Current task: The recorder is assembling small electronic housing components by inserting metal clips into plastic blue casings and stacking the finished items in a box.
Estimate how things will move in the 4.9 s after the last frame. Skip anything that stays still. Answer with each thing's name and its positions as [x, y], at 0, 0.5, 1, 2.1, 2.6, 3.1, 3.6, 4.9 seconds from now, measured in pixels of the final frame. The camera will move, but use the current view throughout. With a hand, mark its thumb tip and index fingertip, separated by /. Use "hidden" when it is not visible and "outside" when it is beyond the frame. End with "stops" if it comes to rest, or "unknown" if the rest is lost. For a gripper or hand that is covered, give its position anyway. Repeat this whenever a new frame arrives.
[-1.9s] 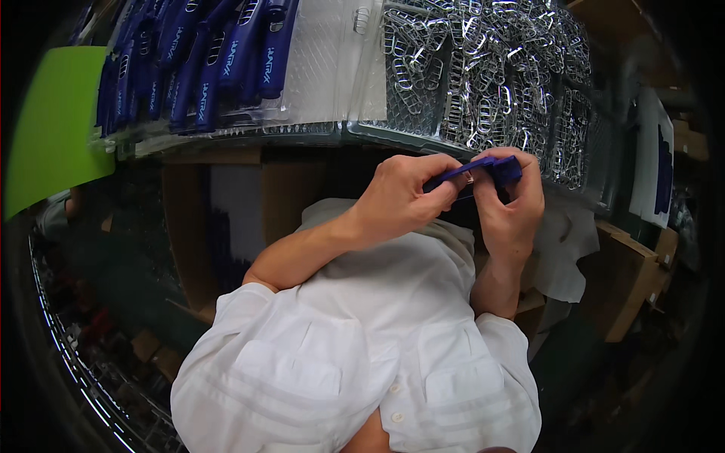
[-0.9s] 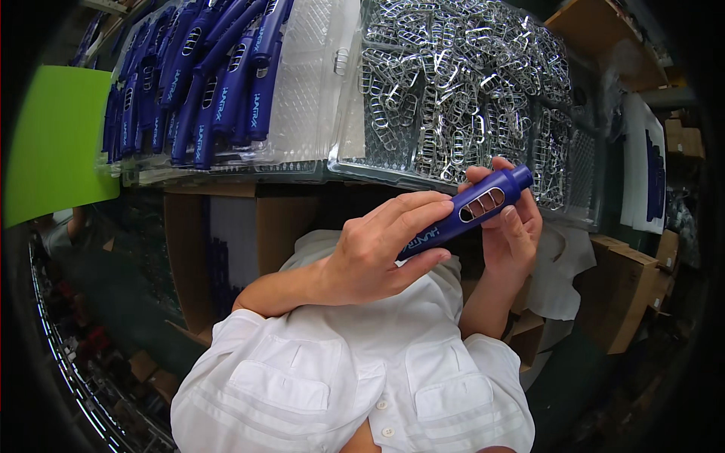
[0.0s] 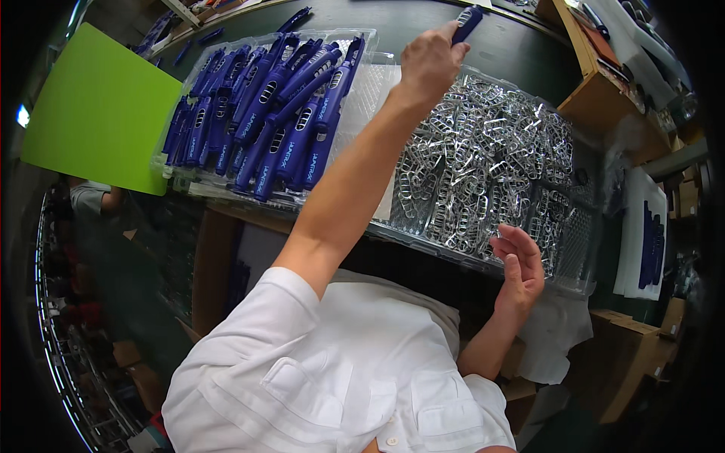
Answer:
blue plastic casing: [464, 26] [418, 22] [373, 23] [373, 23] [373, 23] [373, 23] hidden hidden
blue plastic casing: hidden hidden hidden [214, 261] [392, 251] [427, 258] [436, 237] [438, 244]
chrome metal clip: hidden hidden hidden [544, 232] [472, 242] [468, 241] [470, 234] [430, 250]
left hand: [465, 45]/[447, 25] [303, 252]/[318, 256] [233, 278]/[229, 274] [201, 259]/[209, 249] [408, 259]/[406, 239] [434, 265]/[442, 242] [431, 252]/[447, 228] [425, 266]/[437, 251]
right hand: [511, 253]/[516, 226] [543, 230]/[548, 221] [528, 199]/[529, 188] [543, 239]/[546, 221] [481, 245]/[476, 238] [473, 251]/[474, 241] [479, 229]/[485, 220] [450, 237]/[459, 232]

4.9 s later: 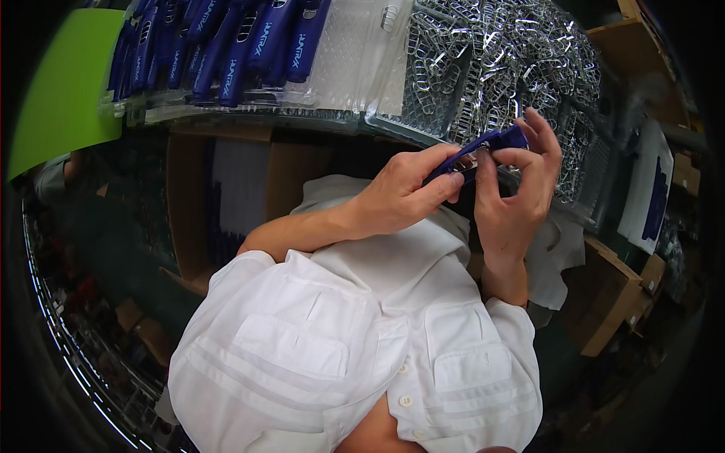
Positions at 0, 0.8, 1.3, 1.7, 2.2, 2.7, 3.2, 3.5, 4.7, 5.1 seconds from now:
blue plastic casing: [473, 155] [474, 151] [496, 177] [501, 182] [495, 175] [306, 50] [137, 51] hidden hidden hidden
blue plastic casing: hidden hidden hidden hidden hidden hidden hidden hidden [189, 164] [204, 198]
chrome metal clip: [466, 163] [464, 159] [503, 179] [519, 180] [511, 178] [320, 40] hidden hidden hidden hidden
left hand: [456, 181]/[468, 163] [454, 165]/[448, 177] [468, 197]/[492, 146] [476, 211]/[495, 155] [470, 195]/[484, 147] [287, 92]/[283, 45] [155, 47]/[147, 35] [131, 167]/[134, 155] [195, 165]/[187, 164] [196, 196]/[213, 181]
right hand: [490, 149]/[505, 145] [475, 149]/[486, 137] [525, 199]/[530, 135] [544, 192]/[538, 134] [535, 188]/[532, 130] [531, 188]/[535, 147] [542, 133]/[547, 116] [545, 130]/[550, 115] [548, 101]/[556, 99] [567, 123]/[566, 115]

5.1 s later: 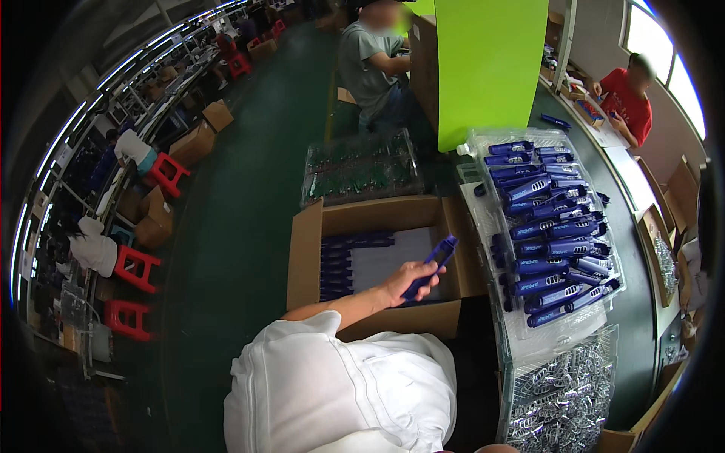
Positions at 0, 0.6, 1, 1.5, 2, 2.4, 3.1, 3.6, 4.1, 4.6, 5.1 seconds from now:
blue plastic casing: [429, 267] [521, 406] [525, 409] [514, 411] [511, 420] [508, 418] [508, 421] [508, 419] [508, 429] [508, 427] [552, 411]
chrome metal clip: hidden [504, 431] [500, 432] [513, 439] [512, 419] [505, 416] [504, 420] [507, 426] [511, 431] [512, 432] [557, 416]
left hand: [433, 262]/[442, 272] [507, 423]/[516, 418] [503, 424]/[513, 419] [501, 421]/[515, 416] [490, 414]/[503, 421] [489, 414]/[502, 420] [497, 418]/[490, 421] [498, 415]/[490, 421] [486, 427]/[522, 417] [485, 427]/[521, 415] [536, 407]/[562, 400]
right hand: [548, 452]/[550, 450] [502, 436]/[512, 434] [491, 442]/[512, 435] [516, 443]/[524, 443] [518, 425]/[525, 426] [515, 422]/[520, 423] [509, 420]/[522, 421] [509, 419]/[520, 419] [511, 444]/[533, 431] [513, 445]/[533, 429] [520, 448]/[537, 438]

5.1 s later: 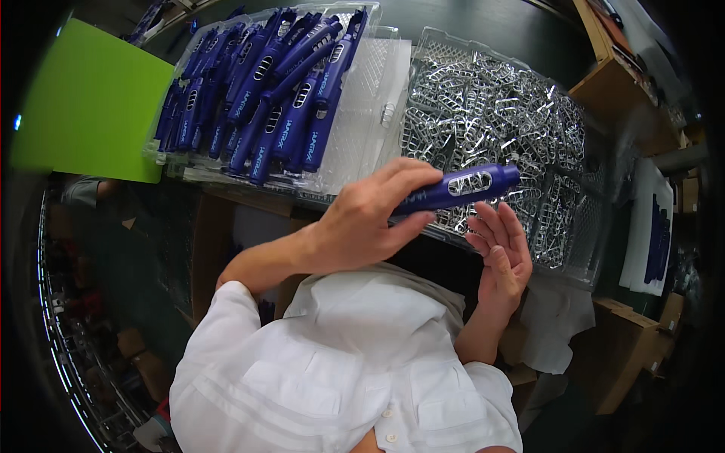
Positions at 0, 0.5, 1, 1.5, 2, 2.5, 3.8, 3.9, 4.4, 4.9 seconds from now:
blue plastic casing: hidden hidden hidden hidden [227, 253] [254, 237] [433, 256] [436, 262] [442, 246] [450, 262]
chrome metal clip: hidden hidden hidden hidden hidden [539, 233] [427, 260] [432, 264] [436, 252] [455, 260]
left hand: [429, 211]/[441, 168] outside [206, 239]/[214, 228] [239, 259]/[238, 255] [229, 253]/[221, 252] [239, 242]/[267, 217] [417, 274]/[433, 256] [420, 273]/[435, 258] [430, 255]/[435, 256] [423, 282]/[440, 242]
right hand: [497, 245]/[504, 204] [539, 257]/[553, 234] [562, 188]/[571, 175] [580, 188]/[583, 175] [568, 208]/[572, 194] [552, 238]/[559, 222] [452, 245]/[468, 232] [446, 251]/[465, 230] [445, 244]/[455, 231] [475, 277]/[486, 221]

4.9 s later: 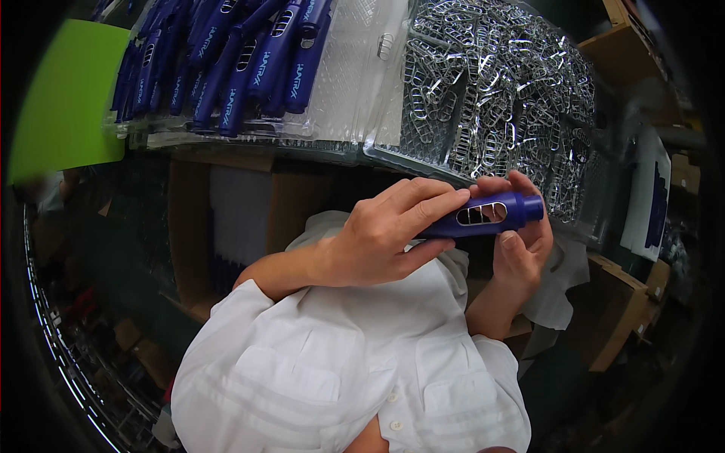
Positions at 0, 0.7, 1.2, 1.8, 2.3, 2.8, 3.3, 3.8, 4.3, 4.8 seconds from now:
blue plastic casing: [476, 215] [482, 210] [498, 202] hidden hidden hidden hidden hidden hidden hidden
blue plastic casing: hidden hidden hidden hidden hidden hidden hidden [185, 229] [384, 217] [460, 220]
chrome metal clip: [481, 213] [497, 205] [504, 199] hidden hidden hidden hidden hidden hidden hidden
chrome metal clip: hidden hidden hidden hidden hidden hidden [603, 156] [561, 172] [499, 196] [462, 218]
left hand: [441, 240]/[467, 191] [450, 242]/[471, 200] [457, 235]/[480, 200] unknown
right hand: [509, 234]/[512, 167] [526, 216]/[518, 156] [535, 211]/[527, 154] [576, 210]/[584, 186] [579, 152]/[582, 141] [582, 135]/[585, 119] [614, 167]/[615, 154] [573, 180]/[574, 164] [518, 188]/[524, 177] [484, 209]/[493, 207]

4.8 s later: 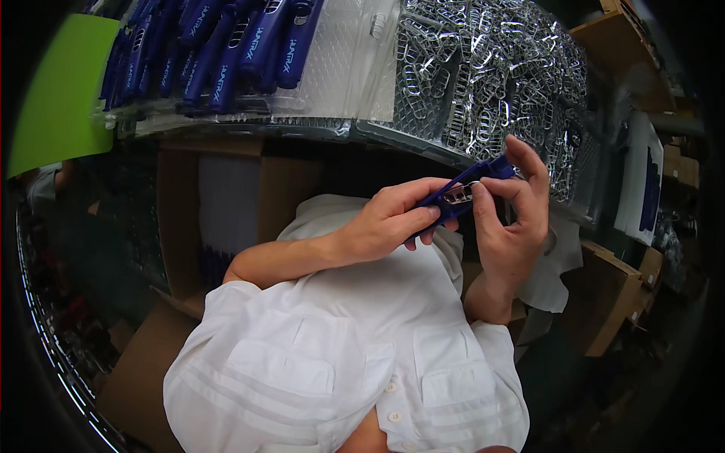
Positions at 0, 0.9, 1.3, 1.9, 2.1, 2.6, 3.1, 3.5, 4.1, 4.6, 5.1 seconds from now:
blue plastic casing: [458, 196] [447, 194] [454, 193] [465, 180] [469, 199] [474, 198] [473, 185] hidden hidden hidden hidden
chrome metal clip: [460, 194] [438, 196] [445, 197] [455, 182] [478, 184] [494, 191] [503, 174] hidden hidden hidden hidden
left hand: [436, 210]/[457, 187] [420, 207]/[441, 190] [430, 204]/[444, 194] [447, 192]/[456, 176] [439, 216]/[460, 176] [449, 221]/[465, 172] [460, 199]/[477, 155] unknown
right hand: [481, 185]/[491, 182] [462, 183]/[469, 184] [465, 180]/[484, 159] [469, 175]/[484, 158] [494, 208]/[508, 151] [512, 202]/[510, 145] [524, 185]/[518, 137] [555, 187]/[556, 155] [572, 101]/[573, 93] [576, 109]/[576, 98] [585, 159]/[592, 146]

